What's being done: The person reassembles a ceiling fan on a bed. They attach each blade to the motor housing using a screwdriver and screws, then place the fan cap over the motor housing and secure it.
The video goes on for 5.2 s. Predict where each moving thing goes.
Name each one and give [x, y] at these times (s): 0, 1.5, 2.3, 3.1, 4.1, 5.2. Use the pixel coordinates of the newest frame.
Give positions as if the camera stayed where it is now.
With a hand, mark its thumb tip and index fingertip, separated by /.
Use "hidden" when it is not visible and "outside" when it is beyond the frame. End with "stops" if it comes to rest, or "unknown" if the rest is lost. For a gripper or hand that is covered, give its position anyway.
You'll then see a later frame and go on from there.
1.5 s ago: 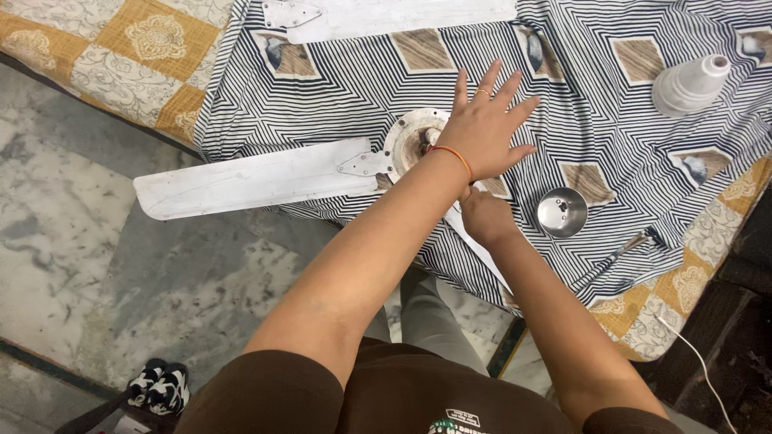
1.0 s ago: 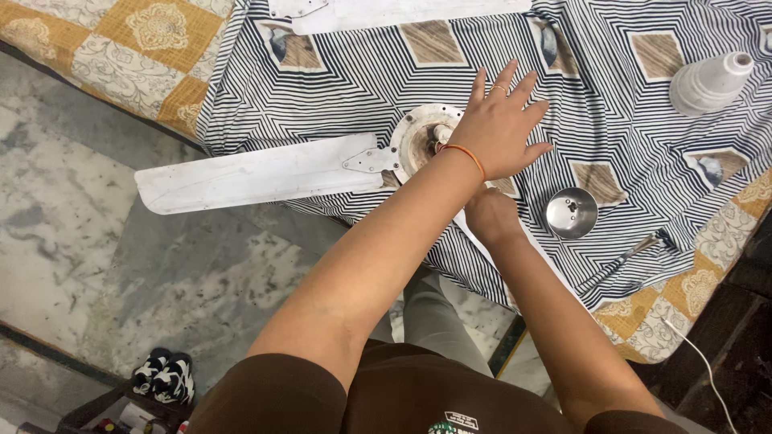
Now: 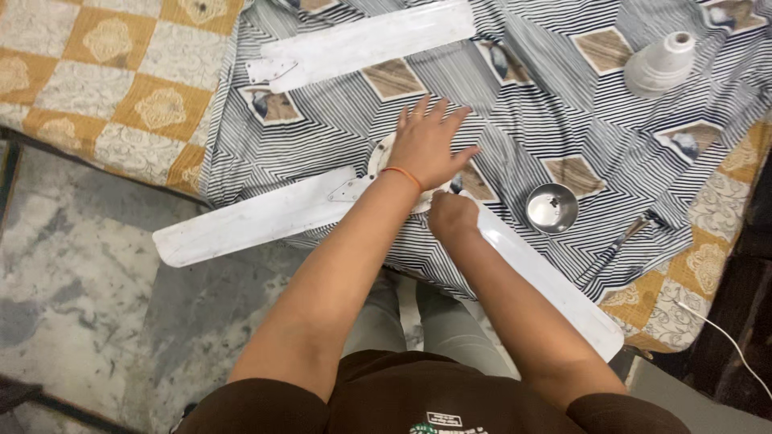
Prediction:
white ceiling fan with two blades: [392, 163] [416, 167] [434, 163] [434, 163] [434, 163] [437, 182]
yellow screwdriver: hidden [439, 227] [447, 226] [447, 230] [456, 222] [539, 172]
left hand: [476, 151]/[465, 109] [380, 120]/[383, 102] [406, 211]/[413, 204] [408, 224]/[422, 207] [408, 224]/[423, 203] [433, 239]/[435, 212]
right hand: [438, 208]/[441, 206] [447, 232]/[445, 217] [441, 235]/[443, 219] [441, 241]/[443, 228] [460, 217]/[455, 230] [545, 195]/[548, 199]

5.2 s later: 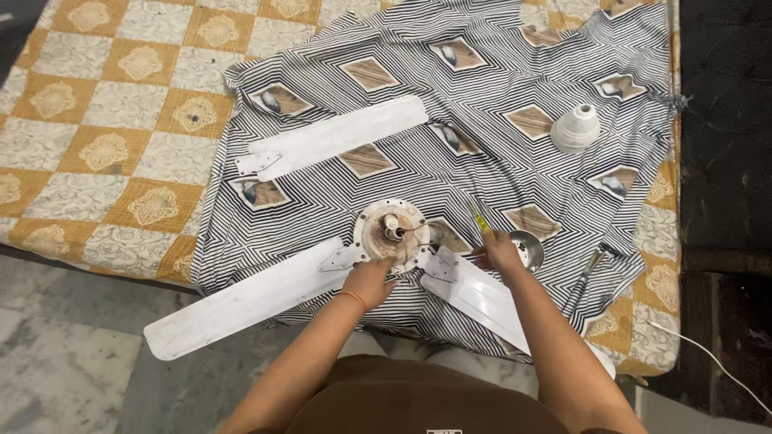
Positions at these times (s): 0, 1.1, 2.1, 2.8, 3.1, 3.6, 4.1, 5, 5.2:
white ceiling fan with two blades: [391, 235] [382, 231] [377, 204] [389, 198] stops
yellow screwdriver: [480, 219] [487, 199] stops
left hand: [394, 283]/[392, 260] [332, 329]/[321, 318] [323, 286]/[321, 267] outside/[304, 414] outside outside outside [395, 410]/[375, 391] [382, 390]/[337, 380]
right hand: [483, 235]/[488, 239] [380, 223]/[381, 220] [357, 181]/[364, 181] [400, 391]/[404, 367] outside outside outside [556, 412]/[544, 398] [528, 332]/[519, 320]

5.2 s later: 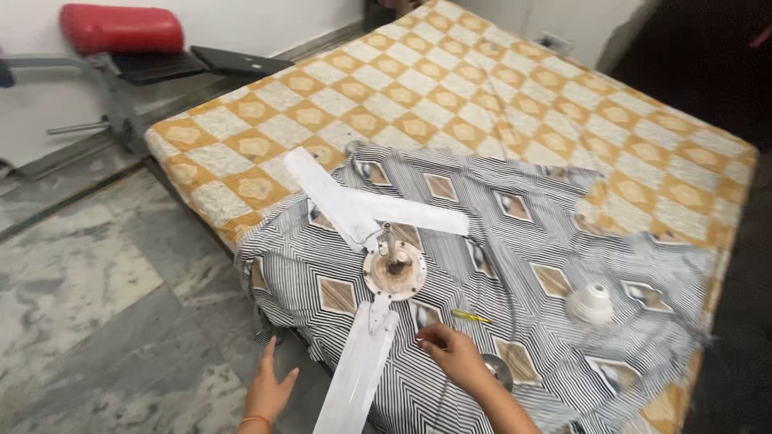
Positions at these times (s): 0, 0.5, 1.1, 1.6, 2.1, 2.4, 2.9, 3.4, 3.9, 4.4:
white ceiling fan with two blades: [394, 270] [394, 270] [384, 250] [392, 233] [407, 232] [407, 232] [407, 232] [407, 232] [408, 247] [408, 257]
single white fan blade: [398, 211] [398, 211] [398, 211] [398, 211] [398, 211] [408, 209] [420, 215] [420, 203] [420, 196] [412, 197]
left hand: [295, 370]/[269, 338] [329, 338]/[319, 330] [326, 313]/[317, 315] [350, 246]/[339, 227] [376, 253]/[348, 239] unknown
right hand: [420, 346]/[419, 338] [412, 265]/[418, 240] [373, 210]/[378, 192] [405, 202]/[400, 195] [423, 205]/[419, 178] [427, 205]/[427, 176] [439, 219]/[441, 187] [428, 206]/[437, 176] [391, 196]/[395, 187] [407, 207]/[402, 180]

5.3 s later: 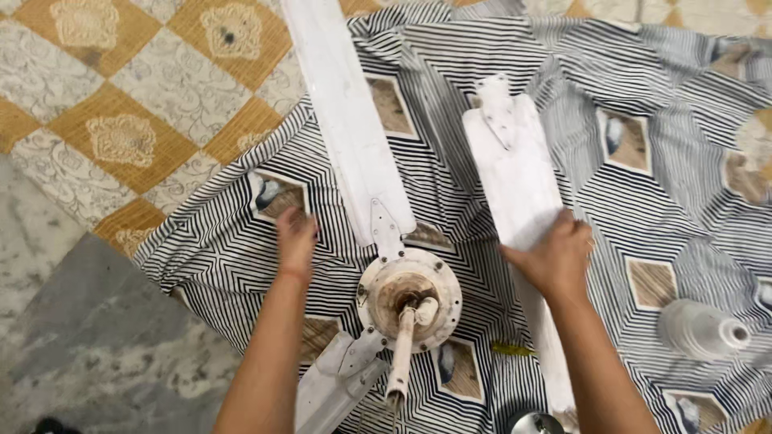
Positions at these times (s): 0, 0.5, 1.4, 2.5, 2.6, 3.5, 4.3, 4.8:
single white fan blade: [527, 223] outside outside outside outside outside outside outside
small steel bowl: [536, 424] [536, 424] [536, 424] [536, 424] [536, 424] [536, 424] outside [577, 371]
left hand: [313, 217]/[299, 208] [329, 417]/[323, 394] outside outside outside outside outside outside
right hand: [504, 252]/[570, 213] outside outside outside outside outside outside [589, 393]/[586, 385]

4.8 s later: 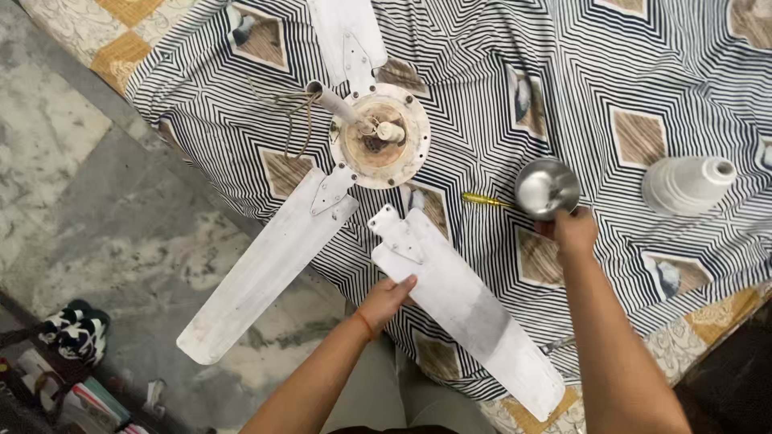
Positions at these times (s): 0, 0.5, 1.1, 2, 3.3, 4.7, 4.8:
white ceiling fan with two blades: [380, 135] [380, 135] [380, 135] [393, 142] [379, 164] [365, 160] [365, 160]
single white fan blade: [467, 309] [497, 234] [503, 248] [510, 292] [481, 276] stops
small steel bowl: [546, 189] [550, 137] [536, 128] stops
left hand: [413, 278]/[421, 285] [448, 224]/[457, 227] [451, 231]/[458, 238] [365, 86]/[373, 101] [388, 163]/[354, 144] [463, 230]/[465, 203] [462, 231]/[465, 204]
right hand: [560, 213]/[558, 211] [558, 158]/[559, 159] [484, 188]/[502, 172] [461, 299]/[470, 234] [440, 289]/[464, 225] stops

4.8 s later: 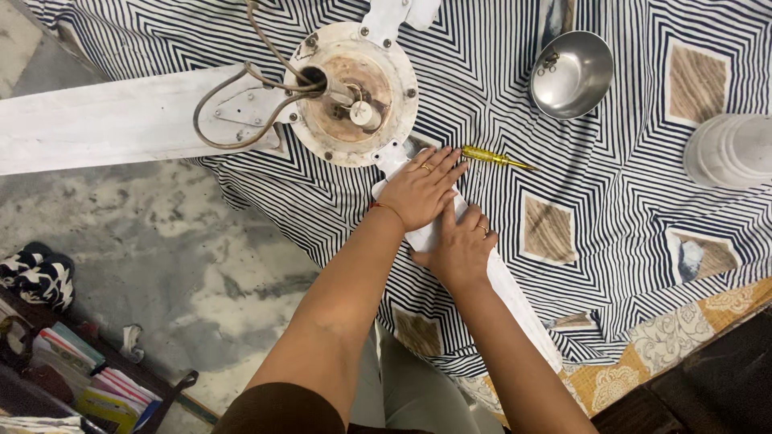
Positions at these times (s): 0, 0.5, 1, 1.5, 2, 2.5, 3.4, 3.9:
single white fan blade: [473, 253] [472, 252] [474, 254] [468, 270] [471, 248] [473, 250] [458, 247] [388, 349]
left hand: [454, 194]/[463, 161] [454, 189]/[463, 159] [455, 190]/[464, 160] [452, 182]/[462, 153] [461, 175]/[470, 145] [461, 178]/[470, 147] [458, 169]/[473, 140] outside/[556, 383]
right hand: [415, 260]/[455, 195] [407, 258]/[456, 192] [407, 258]/[457, 194] [556, 134]/[562, 119] [557, 54]/[574, 41] [595, 39]/[598, 34] [508, 268]/[506, 254] [500, 379]/[497, 341]

